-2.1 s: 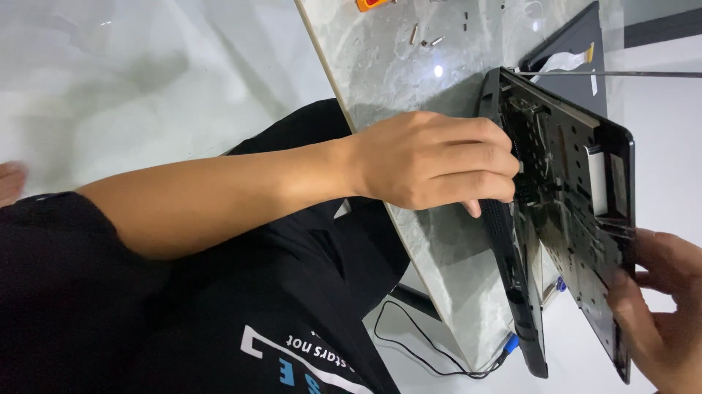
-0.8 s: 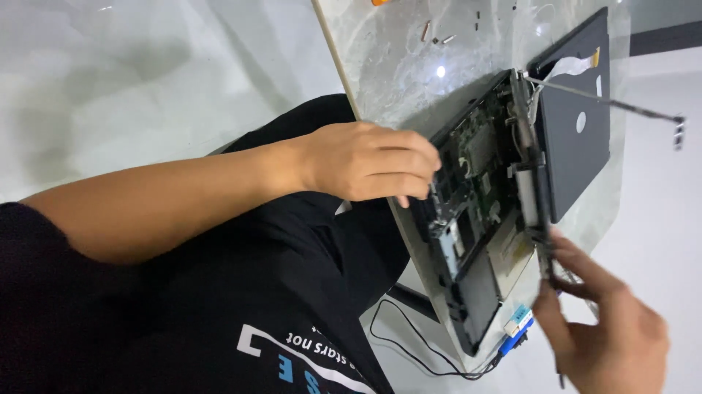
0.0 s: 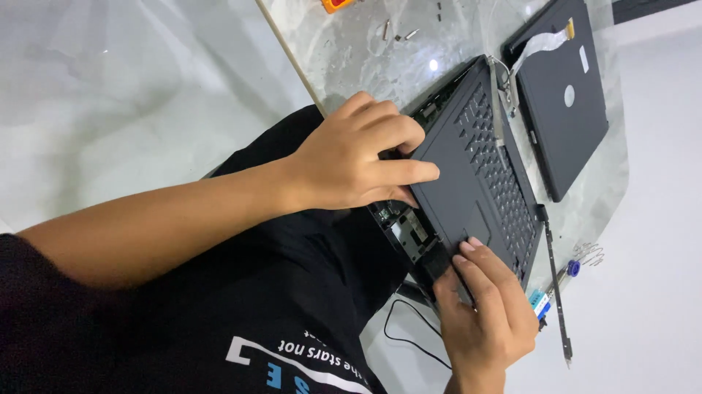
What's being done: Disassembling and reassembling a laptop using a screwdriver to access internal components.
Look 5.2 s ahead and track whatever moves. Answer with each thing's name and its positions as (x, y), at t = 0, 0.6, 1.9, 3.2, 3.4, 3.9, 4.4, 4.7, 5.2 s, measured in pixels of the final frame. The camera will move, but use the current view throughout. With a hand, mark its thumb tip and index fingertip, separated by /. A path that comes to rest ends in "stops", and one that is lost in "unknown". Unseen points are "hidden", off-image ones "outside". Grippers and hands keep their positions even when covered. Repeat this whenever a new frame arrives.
black laptop keyboard and palmrest panel: (483, 181) (469, 189) (501, 200) (565, 248) (560, 251) (550, 256) (578, 253) (594, 250) (631, 265)
laptop base with motherboard: (420, 228) (394, 222) (448, 224) stops
left hand: (430, 192)/(429, 169) (393, 197)/(399, 154) (470, 208)/(463, 173) (600, 192)/(568, 155) (583, 188)/(558, 151) (584, 198)/(558, 165) (600, 178)/(565, 152) (608, 177)/(577, 152) (629, 177)/(600, 154)
right hand: (464, 253)/(458, 263) (508, 337)/(505, 324) (543, 325)/(544, 311) (496, 178)/(497, 181) (485, 157)/(490, 155) (478, 153)/(480, 153) (482, 152)/(495, 137) (493, 144)/(498, 129) (491, 155)/(476, 146)

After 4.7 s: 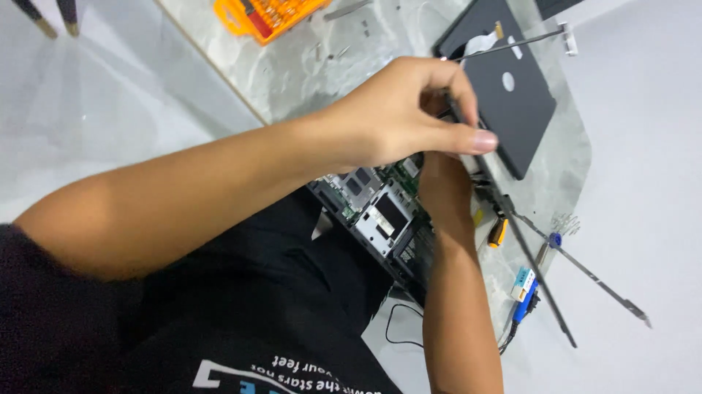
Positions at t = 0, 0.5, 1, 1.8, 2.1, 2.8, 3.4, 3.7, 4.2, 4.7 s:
black laptop keyboard and palmrest panel: (499, 208) (532, 214) (524, 210) (526, 212) (528, 213) (530, 211) (518, 212) (523, 217) (516, 218) (508, 215)
left hand: (492, 144)/(467, 129) (508, 141)/(485, 127) (506, 125)/(487, 113) (508, 127)/(486, 116) (507, 128)/(487, 118) (507, 130)/(490, 119) (492, 130)/(477, 121) (488, 138)/(471, 125) (475, 150)/(459, 134) (463, 154)/(449, 138)
right hand: (435, 140)/(439, 126) (435, 149)/(424, 144) (431, 146)/(431, 131) (429, 148)/(427, 149) (430, 151)/(424, 154) (431, 149)/(425, 155) (431, 169)/(434, 151) (457, 217)/(460, 199) (469, 196)/(474, 198) (457, 210)/(466, 195)

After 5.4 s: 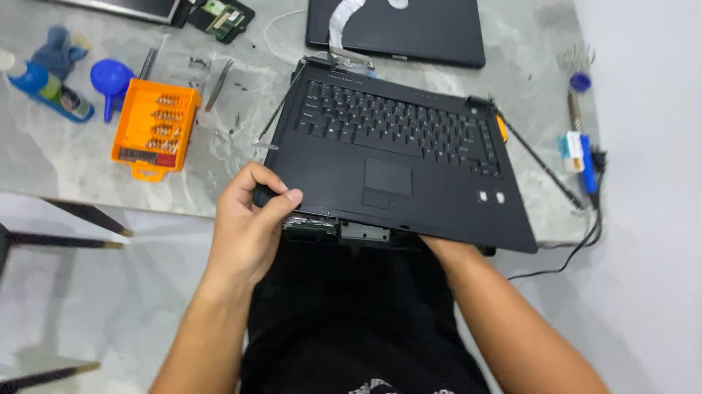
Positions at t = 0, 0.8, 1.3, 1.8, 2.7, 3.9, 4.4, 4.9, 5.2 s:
black laptop keyboard and palmrest panel: (395, 153) (394, 154) (389, 152) (383, 156) (389, 168) (380, 163) stops
left hand: (293, 195)/(279, 195) (300, 212)/(278, 215) (302, 214)/(284, 215) (299, 219)/(281, 222) (298, 226)/(282, 225) (292, 245)/(258, 207) (302, 250)/(271, 211) (271, 232)/(272, 213) (257, 123)/(263, 95)
right hand: (425, 187)/(431, 171) (416, 208)/(421, 196) (411, 215)/(415, 204) (393, 214)/(397, 199) (524, 260)/(512, 236) (488, 240)/(498, 224) (480, 238)/(493, 214) (479, 230)/(491, 200) (530, 196)/(526, 175)

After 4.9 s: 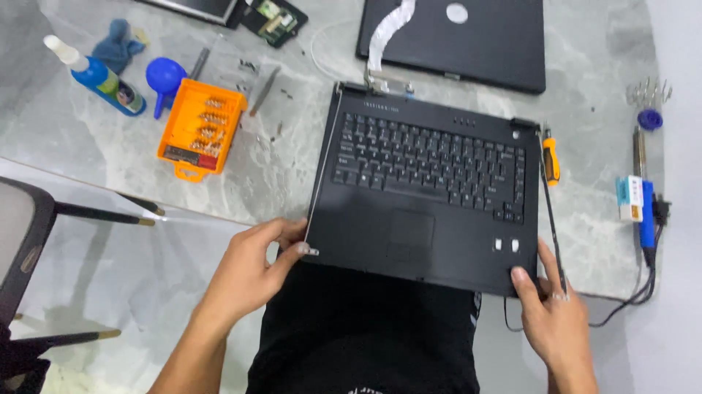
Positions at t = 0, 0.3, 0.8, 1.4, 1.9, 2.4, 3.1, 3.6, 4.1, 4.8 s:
left hand: (305, 246)/(307, 226) (304, 134)/(312, 106) (335, 104)/(334, 71) (340, 122)/(333, 76) (338, 121)/(333, 80) (329, 188)/(337, 109) (308, 235)/(346, 119) (309, 187)/(344, 140) (372, 190)/(412, 105) (357, 195)/(406, 113)
right hand: (520, 270)/(535, 238) (582, 243)/(580, 218) (405, 135)/(410, 94) (398, 109)/(402, 92) (396, 114)/(402, 98) (614, 121)/(615, 106) (518, 239)/(533, 151) (549, 216)/(539, 160) (456, 211)/(445, 112) (464, 222)/(435, 118)

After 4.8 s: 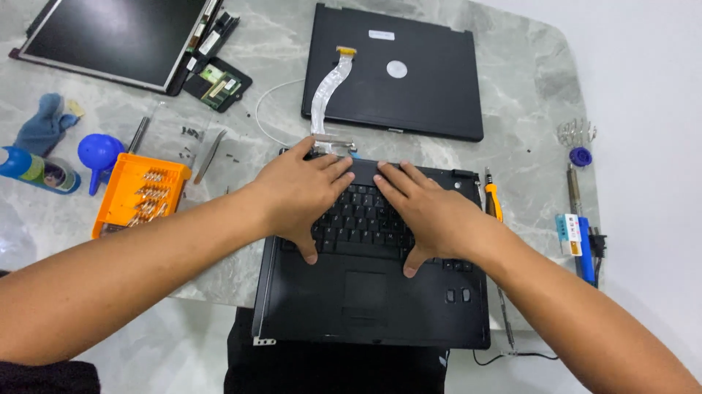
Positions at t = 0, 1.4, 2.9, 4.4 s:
orange and black screwdriver: (493, 200) (493, 200) (304, 194) (273, 135)
left hand: (308, 263)/(352, 176) (283, 254)/(365, 195) (269, 165)/(282, 143) (204, 214)/(215, 200)
right hand: (415, 280)/(380, 180) (429, 289)/(387, 189) (318, 210)/(298, 207) (271, 140)/(265, 127)

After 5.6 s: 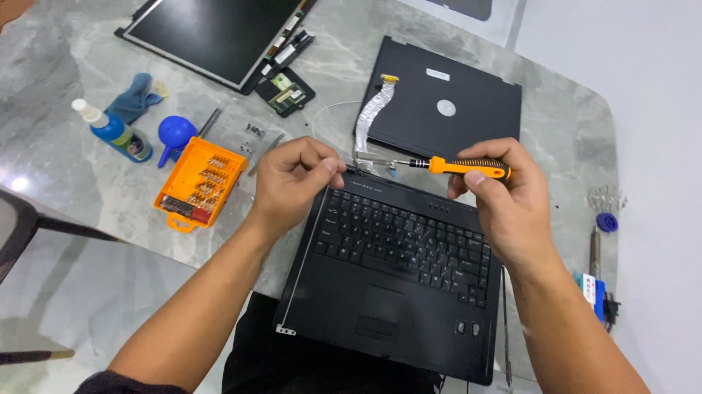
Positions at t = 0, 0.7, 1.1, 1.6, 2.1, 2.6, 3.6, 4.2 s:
orange and black screwdriver: (455, 166) (456, 191) (461, 191) (472, 186) (416, 169) (395, 162) (375, 156) (375, 154)
left hand: (337, 159)/(318, 183) (400, 188)/(397, 160) (406, 190)/(419, 169) (422, 216)/(438, 126) (363, 190)/(348, 159) (360, 187)/(353, 167) stops
right hand: (470, 173)/(463, 153) (466, 199)/(467, 178) (467, 197)/(463, 181) (476, 195)/(475, 176) (412, 172)/(410, 157) (392, 167)/(389, 154) (370, 151)/(363, 132) (365, 156)/(361, 128)

